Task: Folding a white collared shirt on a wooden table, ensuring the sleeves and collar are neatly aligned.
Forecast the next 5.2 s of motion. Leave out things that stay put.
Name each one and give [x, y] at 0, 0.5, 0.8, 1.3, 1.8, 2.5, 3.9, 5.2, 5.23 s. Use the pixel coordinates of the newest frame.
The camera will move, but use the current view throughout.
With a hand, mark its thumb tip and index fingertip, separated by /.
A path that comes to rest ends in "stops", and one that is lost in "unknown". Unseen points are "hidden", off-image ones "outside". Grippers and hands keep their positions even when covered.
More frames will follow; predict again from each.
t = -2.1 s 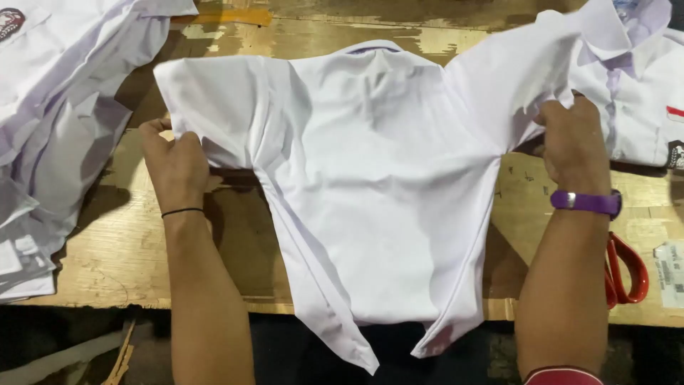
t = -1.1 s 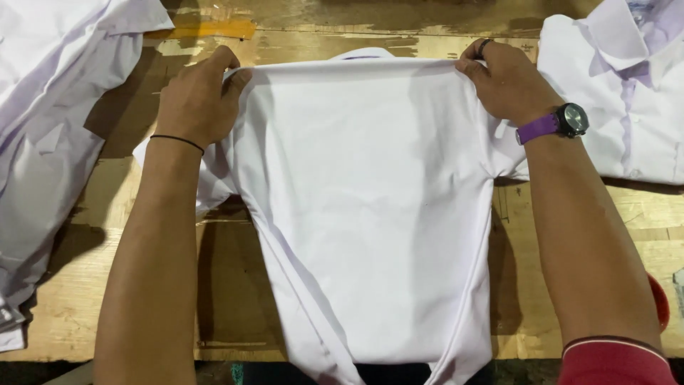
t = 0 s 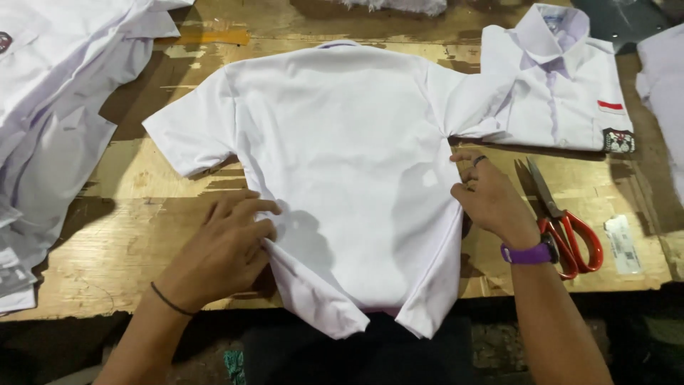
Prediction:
left hand: [263, 250]/[265, 248] [306, 328]/[329, 319] [253, 364]/[263, 353] [241, 339]/[240, 325] [175, 145]/[133, 151] [122, 121]/[112, 129] [241, 176]/[234, 179] [221, 138]/[192, 117] [220, 137]/[190, 115]
right hand: [459, 188]/[450, 163] [414, 318]/[415, 282] [470, 303]/[480, 301] [494, 302]/[497, 295] [484, 122]/[490, 150] [495, 135]/[506, 123] [452, 156]/[460, 170] [466, 105]/[459, 114] [457, 104]/[457, 115]

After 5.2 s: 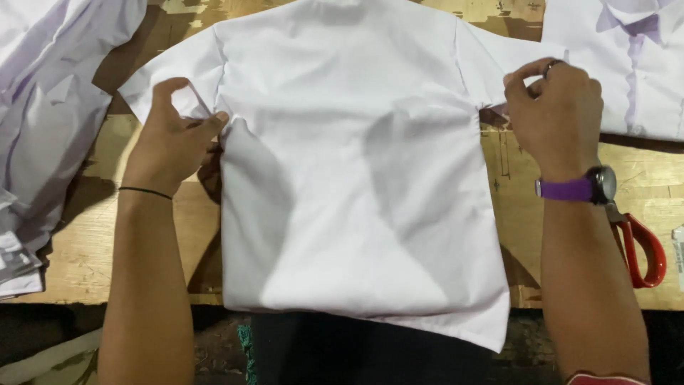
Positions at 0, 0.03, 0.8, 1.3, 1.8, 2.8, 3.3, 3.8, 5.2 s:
white short-sleeved collared shirt: [355, 152] [355, 153] [354, 161] [357, 164] [364, 115] [362, 125] [364, 117] [365, 117] [368, 136]
left hand: [223, 116]/[190, 90] [222, 116]/[188, 88] [226, 136]/[185, 111] [270, 20]/[262, 29] outside [247, 83]/[227, 39] [247, 91]/[244, 51] [512, 285]/[536, 248] [353, 327]/[326, 275]
right hand: [519, 80]/[509, 92] [508, 78]/[505, 92] [484, 99]/[490, 106] [427, 18]/[431, 21] outside [474, 70]/[486, 45] [479, 58]/[476, 47] [493, 47]/[475, 44] [505, 65]/[495, 53]

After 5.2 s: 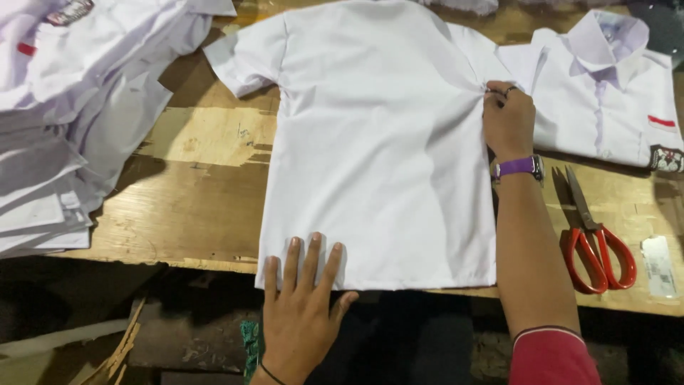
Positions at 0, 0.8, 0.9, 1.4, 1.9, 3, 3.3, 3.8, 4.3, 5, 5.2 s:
white short-sleeved collared shirt: [381, 139] [373, 146] [373, 146] [384, 147] [385, 138] [337, 166] [342, 170] [336, 167] [332, 173] [326, 163] [327, 167]
left hand: [359, 294]/[339, 246] [253, 42]/[234, 16] [256, 53]/[240, 38] [308, 59]/[297, 21] [393, 234]/[410, 185] [241, 297]/[221, 267] [222, 279]/[224, 277] [195, 297]/[200, 273] [200, 276]/[207, 262] [166, 263]/[169, 261] [163, 263]/[161, 256]
right hand: [494, 95]/[486, 86] [522, 67]/[536, 82] [540, 49]/[548, 56] [576, 28]/[596, 13] [601, 42]/[608, 23] [535, 324]/[528, 290] [536, 231]/[519, 207] [517, 286]/[485, 239] [509, 295]/[478, 256] [508, 210]/[493, 205] [492, 200]/[481, 201]

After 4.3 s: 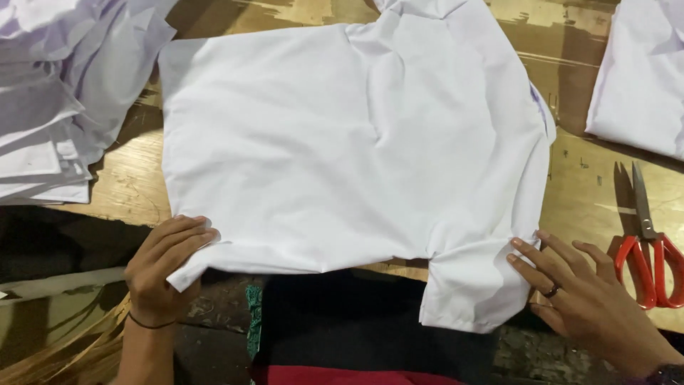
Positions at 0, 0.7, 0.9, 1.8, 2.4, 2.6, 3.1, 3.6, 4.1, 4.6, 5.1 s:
white short-sleeved collared shirt: [358, 148] [353, 135] [353, 140] [355, 142] [352, 147] [352, 144] [360, 152] [360, 152] [371, 154] [359, 161] [382, 190]
left hand: [206, 252]/[215, 236] [170, 232]/[174, 229] [167, 230]/[166, 222] [169, 229]/[162, 246] [180, 220]/[145, 216] [390, 248]/[386, 211] [400, 141]/[401, 135] [397, 162]/[402, 111] [236, 94]/[238, 72] [206, 47]/[200, 45] [235, 64]/[229, 59]
right hand: [537, 302]/[511, 258] [556, 211]/[539, 203] [538, 197]/[524, 196] [511, 163]/[514, 170] [524, 150]/[508, 164] [568, 153]/[534, 156] [517, 213]/[541, 183] [547, 158]/[556, 144] [569, 133]/[564, 134] [515, 86]/[528, 105] [572, 86]/[557, 104]

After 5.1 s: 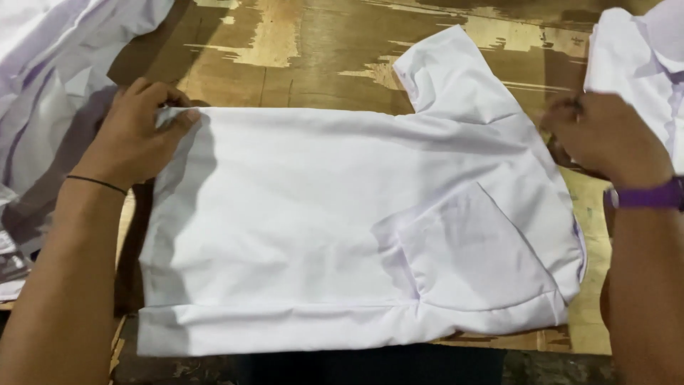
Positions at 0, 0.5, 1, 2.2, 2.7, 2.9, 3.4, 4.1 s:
white short-sleeved collared shirt: [369, 227] [364, 223] [371, 208] [375, 216] [379, 219] [376, 221] [397, 216] [392, 211]
left hand: [194, 115]/[187, 109] [181, 113]/[171, 109] [154, 128]/[154, 104] [298, 216]/[309, 174] [169, 193]/[186, 154] [162, 158]/[166, 155] [172, 147]/[164, 154] [161, 138]/[155, 152]
right hand: [558, 118]/[543, 132] [519, 22]/outside [565, 46]/[593, 42] [476, 271]/[475, 223] [545, 105]/[544, 83] [533, 99]/[534, 104] [544, 104]/[544, 110] [464, 216]/[476, 176]

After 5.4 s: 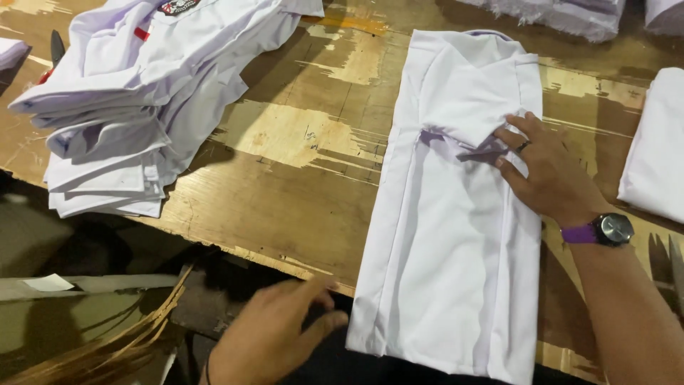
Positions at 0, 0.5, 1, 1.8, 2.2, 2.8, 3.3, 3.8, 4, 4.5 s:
white short-sleeved collared shirt: [462, 187] [457, 187] [458, 187] [450, 188] [452, 182] [455, 177] [455, 173] [460, 178] [466, 176] [467, 172]
left hand: [344, 321]/[331, 299] [455, 162]/[475, 137] [464, 168]/[474, 141] [423, 34]/[424, 36] [415, 32]/[412, 37] [418, 28]/[420, 29] [417, 25]/[414, 14] [568, 53]/[550, 47] [556, 69]/[537, 59] [553, 48]/[544, 47]
right hand: [502, 163]/[495, 133] [504, 173]/[495, 158] [495, 161]/[499, 142] [540, 52]/[535, 58] [547, 55]/[546, 52] [540, 59]/[563, 40] [551, 42]/[567, 41] [579, 60]/[576, 53] [566, 109]/[555, 121] [551, 121]/[548, 137]

